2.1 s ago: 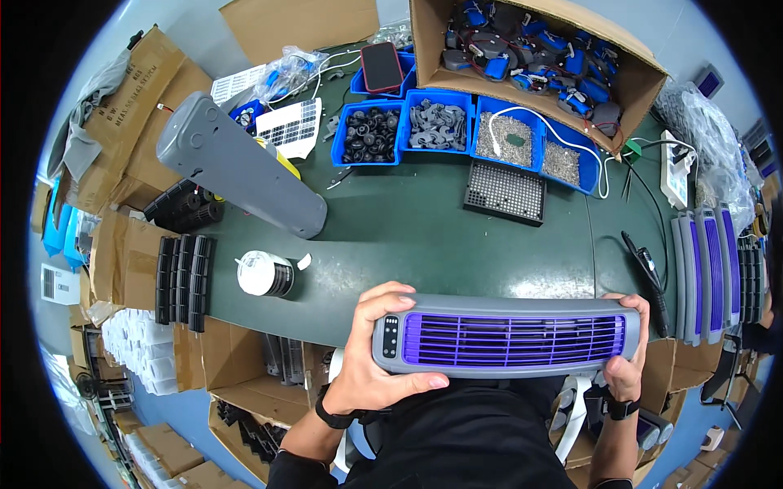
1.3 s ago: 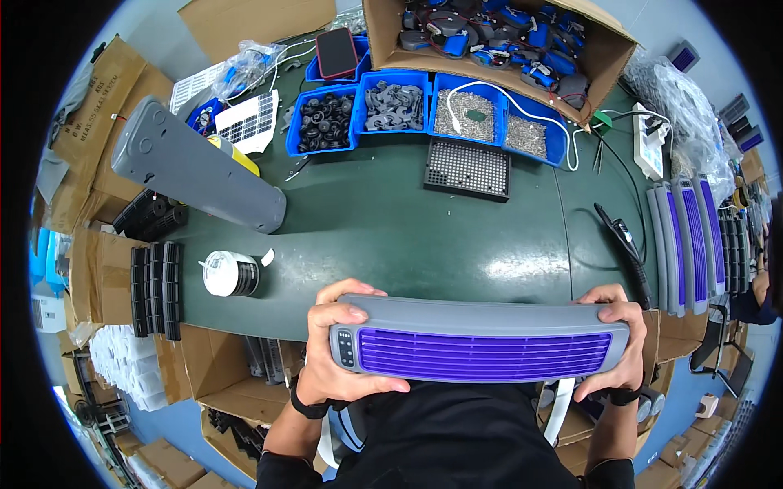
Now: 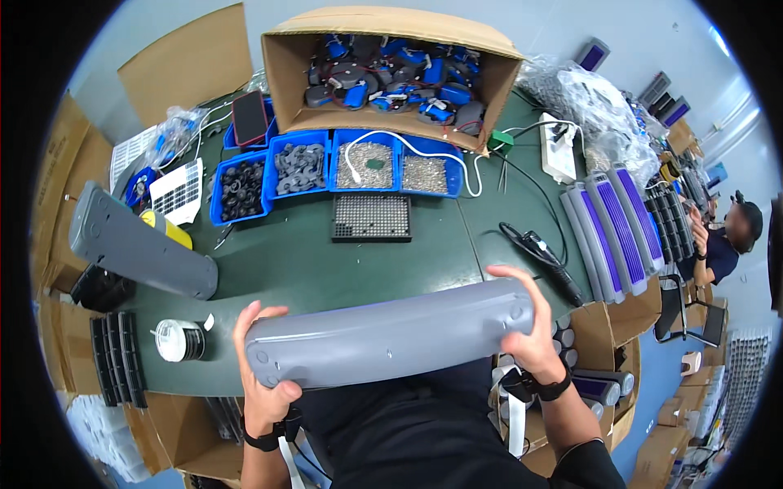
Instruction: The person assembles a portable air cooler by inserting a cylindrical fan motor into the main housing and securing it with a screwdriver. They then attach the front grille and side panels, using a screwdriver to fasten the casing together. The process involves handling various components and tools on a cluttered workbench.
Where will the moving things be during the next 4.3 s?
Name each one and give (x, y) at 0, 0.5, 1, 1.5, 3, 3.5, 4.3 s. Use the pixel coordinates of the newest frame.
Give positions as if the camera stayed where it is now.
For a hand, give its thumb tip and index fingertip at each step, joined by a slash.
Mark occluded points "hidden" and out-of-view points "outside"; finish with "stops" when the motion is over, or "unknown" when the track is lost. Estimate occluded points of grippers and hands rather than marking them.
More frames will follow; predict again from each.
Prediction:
gray air cooler with purple grille: (391, 335) (400, 303) stops
left hand: (296, 391)/(258, 300) (299, 288)/(302, 285) (306, 275)/(303, 285) (313, 270)/(300, 279) (367, 178)/(370, 176) (365, 174)/(370, 171) (394, 351)/(373, 321)
right hand: (502, 351)/(496, 268) (500, 244)/(479, 262) (470, 234)/(490, 264) (472, 229)/(477, 258) (498, 288)/(497, 285) (497, 286)/(498, 284) (440, 352)/(451, 342)

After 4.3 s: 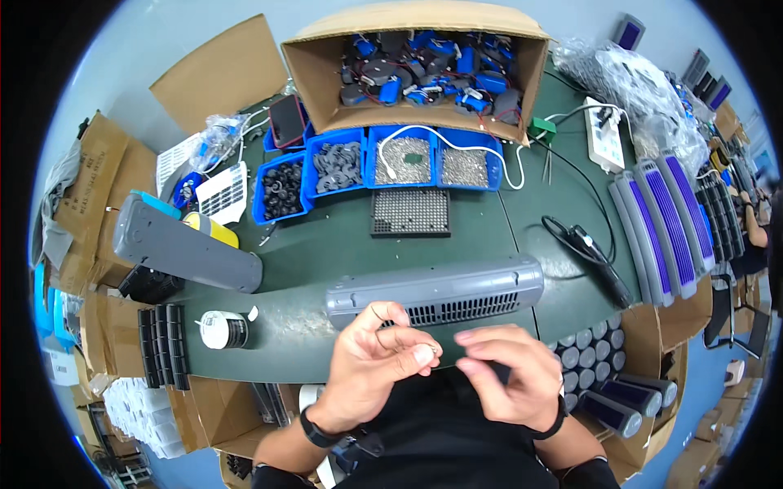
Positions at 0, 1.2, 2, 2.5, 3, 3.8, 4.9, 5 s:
bunch of small silver screws: (434, 351) (459, 352) (448, 351) (433, 347) (420, 353) (368, 352) (352, 274) (356, 271)
left hand: (420, 348)/(403, 317) (451, 351)/(451, 332) (439, 353)/(437, 336) (426, 349)/(426, 338) (417, 352)/(417, 339) (365, 350)/(356, 324) (344, 273)/(339, 254) (350, 266)/(347, 250)
right hand: (468, 352)/(478, 343) (522, 313)/(530, 309) (461, 363)/(456, 355) (454, 338)/(459, 335) (454, 328)/(456, 323) (392, 339)/(386, 335) (424, 340)/(425, 335) (459, 338)/(463, 335)

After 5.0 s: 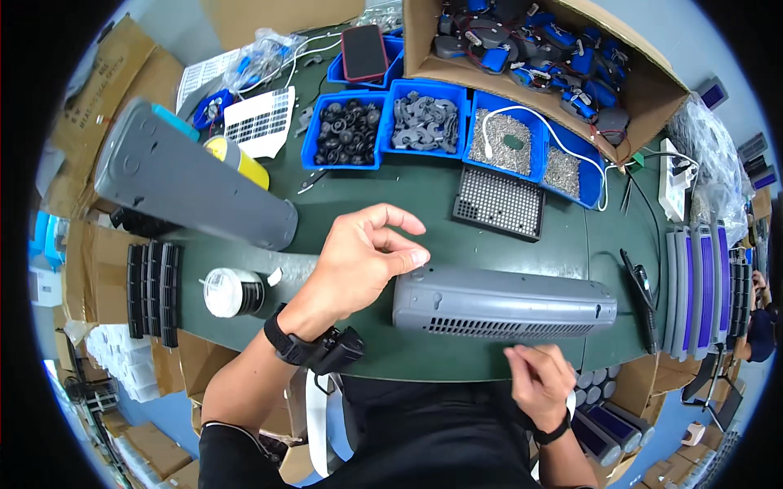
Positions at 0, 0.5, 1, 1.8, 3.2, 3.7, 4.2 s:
black electric screwdriver: (646, 306) (646, 306) (646, 306) (646, 306) (646, 306) (646, 306) (667, 315)
left hand: (422, 254)/(418, 232) (422, 268)/(420, 247) (449, 262)/(457, 240) (501, 280)/(544, 267) (570, 285)/(577, 250) (532, 300)/(528, 267) (523, 286)/(478, 275)
right hand: (511, 351)/(521, 352) (523, 353)/(534, 350) (519, 352)/(532, 350) (512, 355)/(528, 353) (509, 358)/(518, 352) (634, 325)/(646, 320) (658, 318)/(663, 303)

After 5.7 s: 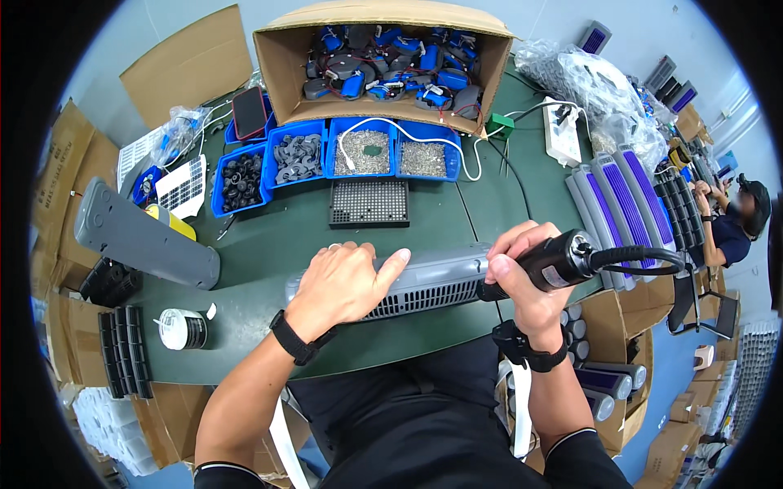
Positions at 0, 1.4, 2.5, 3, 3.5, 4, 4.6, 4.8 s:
gray air cooler with purple grille: (404, 284) (396, 289) (441, 289) (439, 283) (429, 286) (443, 298) (423, 303) (422, 303)
black electric screwdriver: (542, 267) (478, 285) (394, 327) (392, 300) (366, 322) (358, 214) (365, 251) (363, 259)
left hand: (403, 256)/(362, 273) (353, 270)/(340, 271) (362, 273)/(358, 268) (355, 270)/(356, 269) (345, 269)/(344, 260) (341, 289)/(335, 270) stops
right hand: (488, 261)/(515, 254) (406, 291)/(433, 268) (327, 328)/(342, 307) (323, 310)/(341, 279) (317, 329)/(342, 285) (303, 219)/(317, 208) (307, 272)/(324, 232) (301, 282)/(319, 241)

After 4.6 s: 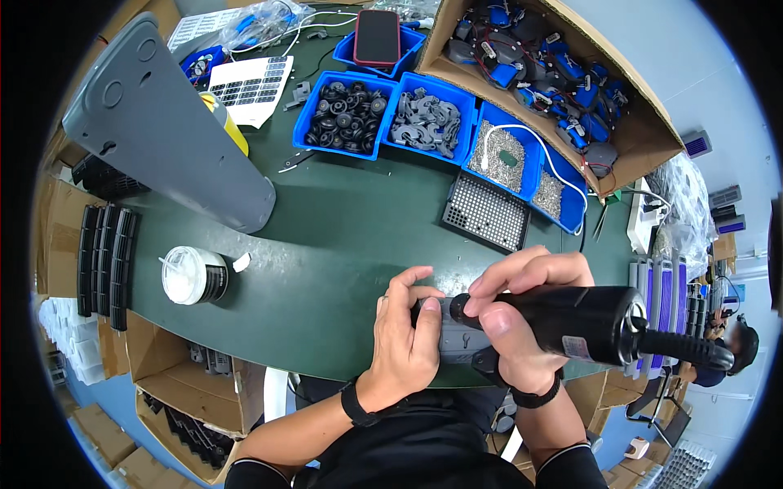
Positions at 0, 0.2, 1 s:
black electric screwdriver: (553, 322) (549, 330) (611, 304)
left hand: (431, 304)/(425, 271) (429, 306)/(424, 272) (395, 305)/(377, 262)
right hand: (471, 314)/(520, 282) (459, 324)/(509, 288) (582, 282)/(595, 261)

